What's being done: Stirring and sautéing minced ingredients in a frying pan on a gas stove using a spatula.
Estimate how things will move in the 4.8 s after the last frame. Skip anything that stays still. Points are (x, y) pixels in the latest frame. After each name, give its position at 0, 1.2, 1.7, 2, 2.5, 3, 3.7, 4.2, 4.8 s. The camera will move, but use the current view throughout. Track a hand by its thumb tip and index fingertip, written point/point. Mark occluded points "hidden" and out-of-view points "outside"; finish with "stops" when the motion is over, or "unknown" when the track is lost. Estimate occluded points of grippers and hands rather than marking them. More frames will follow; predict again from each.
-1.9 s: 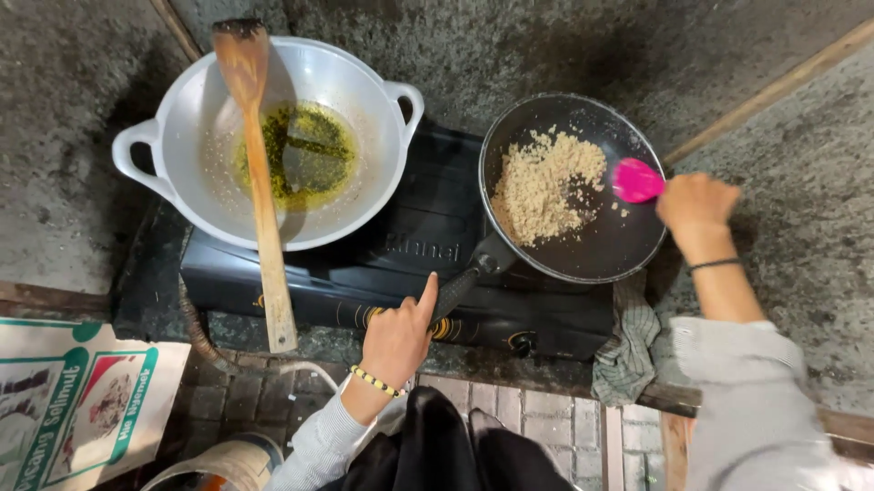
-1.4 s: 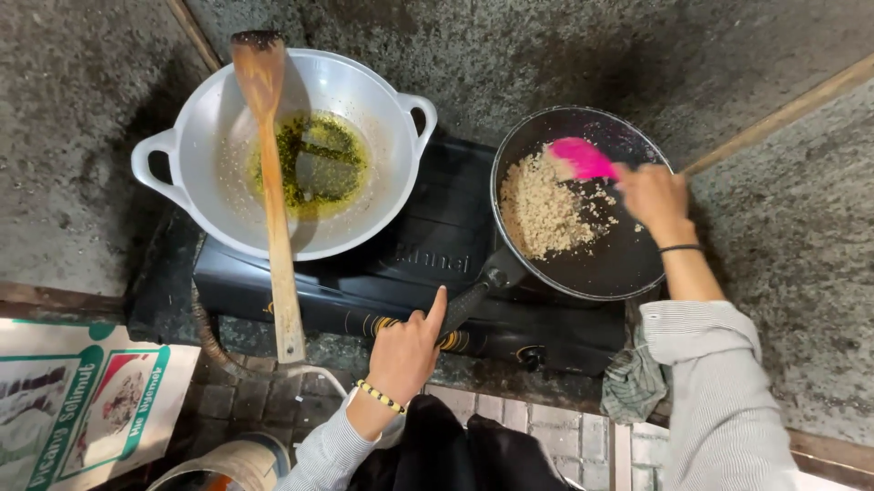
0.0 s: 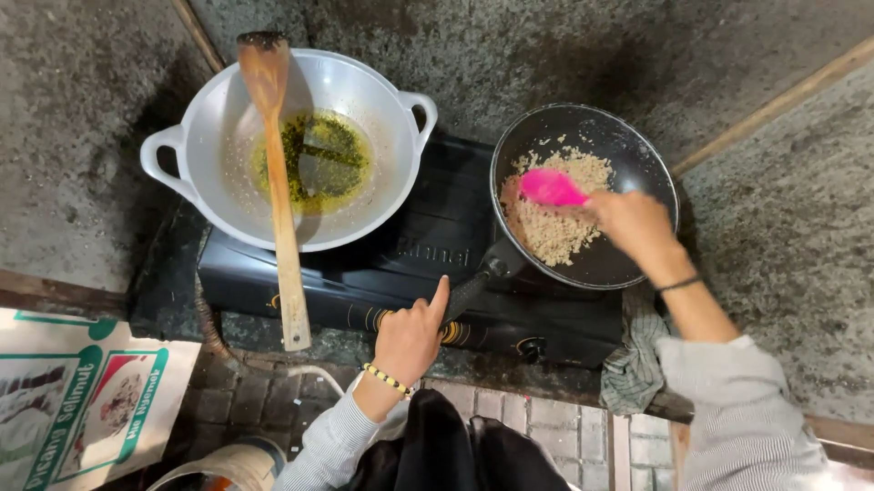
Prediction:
pink plastic spatula: (571, 195) (599, 185) (546, 198) (566, 196) (576, 236) (601, 214) (656, 209) (638, 218) (636, 192)
right hand: (591, 205)/(585, 215) (610, 195)/(605, 201) (573, 206)/(563, 213) (586, 213)/(587, 222) (594, 234)/(588, 240) (617, 228)/(616, 231) (661, 212)/(687, 234) (649, 224)/(664, 241) (648, 222)/(654, 212)

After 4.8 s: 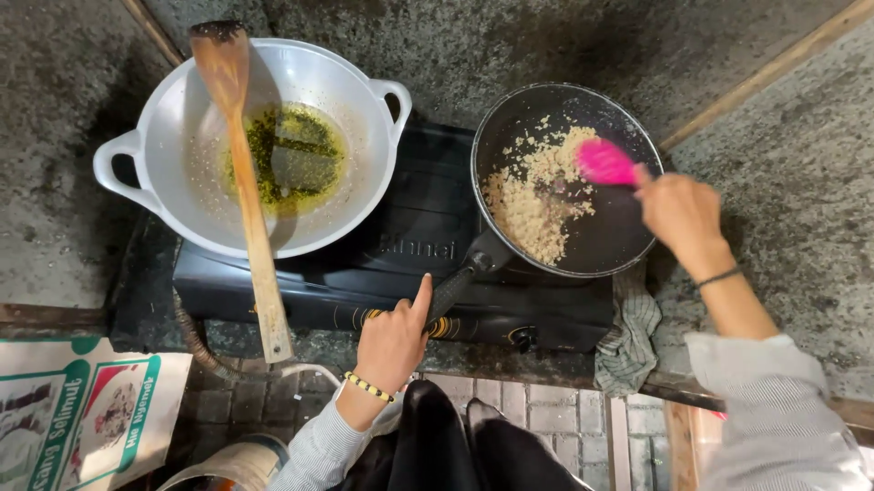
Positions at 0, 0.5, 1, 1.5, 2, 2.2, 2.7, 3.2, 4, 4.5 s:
pink plastic spatula: (624, 170) (631, 150) (568, 141) (585, 243) (581, 195) (567, 195) (567, 171) (542, 200) (606, 228) (569, 217)
right hand: (636, 201)/(643, 190) (646, 169)/(645, 149) (588, 159)/(582, 145) (616, 248)/(608, 227) (592, 207)/(601, 215) (584, 204)/(590, 212) (586, 188)/(586, 198) (567, 207)/(563, 217) (616, 235)/(627, 246) (593, 224)/(601, 232)

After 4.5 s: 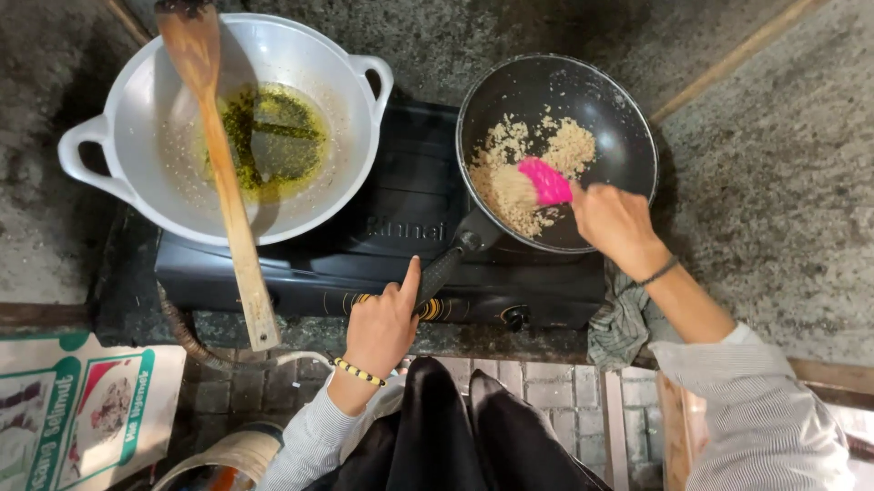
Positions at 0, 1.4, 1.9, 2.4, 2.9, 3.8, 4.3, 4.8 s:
pink plastic spatula: (559, 190) (604, 144) (611, 170) (579, 193) (545, 144) (562, 138) (556, 142) (544, 132)
right hand: (583, 196)/(592, 204) (616, 163)/(629, 168) (635, 168)/(649, 179) (606, 190)/(616, 197) (569, 165)/(569, 168) (572, 160)/(575, 171) (567, 167)/(568, 173) (557, 154)/(557, 165)

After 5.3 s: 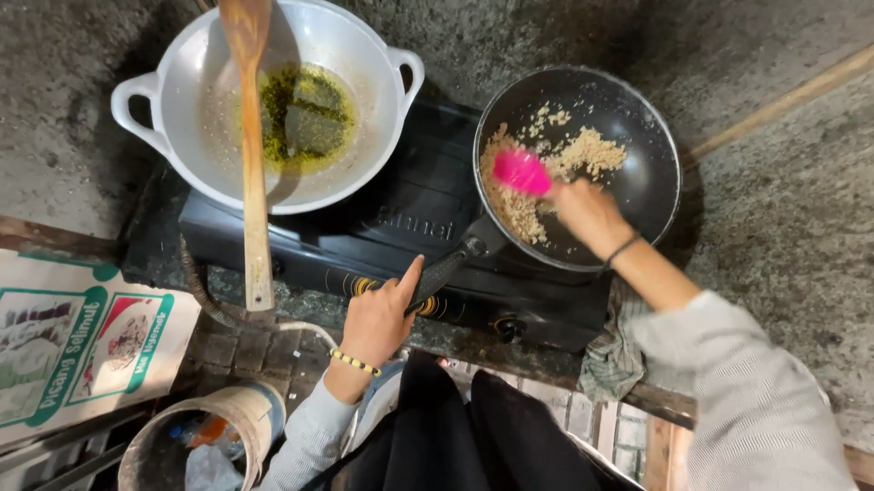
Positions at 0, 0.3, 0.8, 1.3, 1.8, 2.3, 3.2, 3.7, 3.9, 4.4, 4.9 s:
pink plastic spatula: (538, 181) (536, 187) (567, 158) (543, 169) (536, 193) (559, 188) (585, 151) (549, 148) (563, 155) (531, 180) (588, 139)
right hand: (553, 198)/(557, 210) (558, 202)/(558, 212) (584, 171)/(583, 177) (555, 182)/(566, 195) (556, 195)/(564, 202) (583, 201)/(575, 193) (602, 167)/(604, 172) (570, 156)/(569, 158) (585, 171)/(583, 168) (557, 186)/(559, 192) (604, 153)/(613, 155)

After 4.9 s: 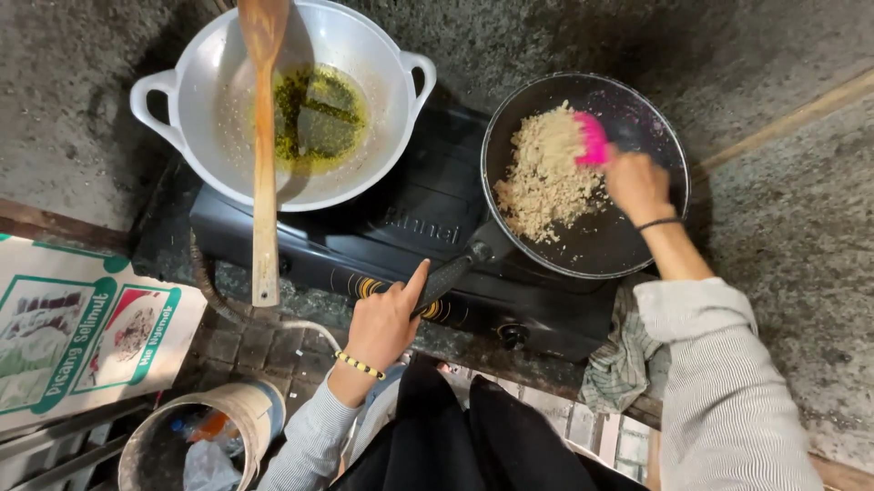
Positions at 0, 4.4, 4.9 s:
pink plastic spatula: (597, 149) (662, 247) (648, 245)
right hand: (612, 163)/(621, 165) (673, 294)/(656, 296) (661, 291)/(644, 290)

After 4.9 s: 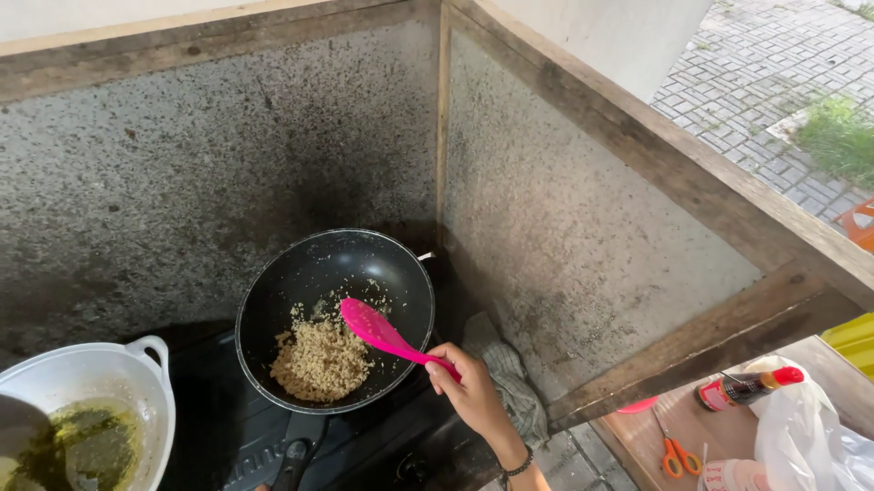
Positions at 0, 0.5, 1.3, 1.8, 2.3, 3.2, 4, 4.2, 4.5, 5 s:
pink plastic spatula: (393, 342) (385, 348) (350, 329) (383, 319) (402, 340) (391, 284) (306, 310) (327, 338) (323, 347) (345, 299)
right hand: (428, 364)/(422, 371) (425, 369)/(420, 375) (363, 318)/(370, 322) (390, 309)/(412, 315) (412, 324)/(431, 325) (402, 275)/(407, 281) (339, 305)/(328, 299) (344, 340)/(366, 333) (347, 346)/(363, 339) (364, 302)/(376, 295)

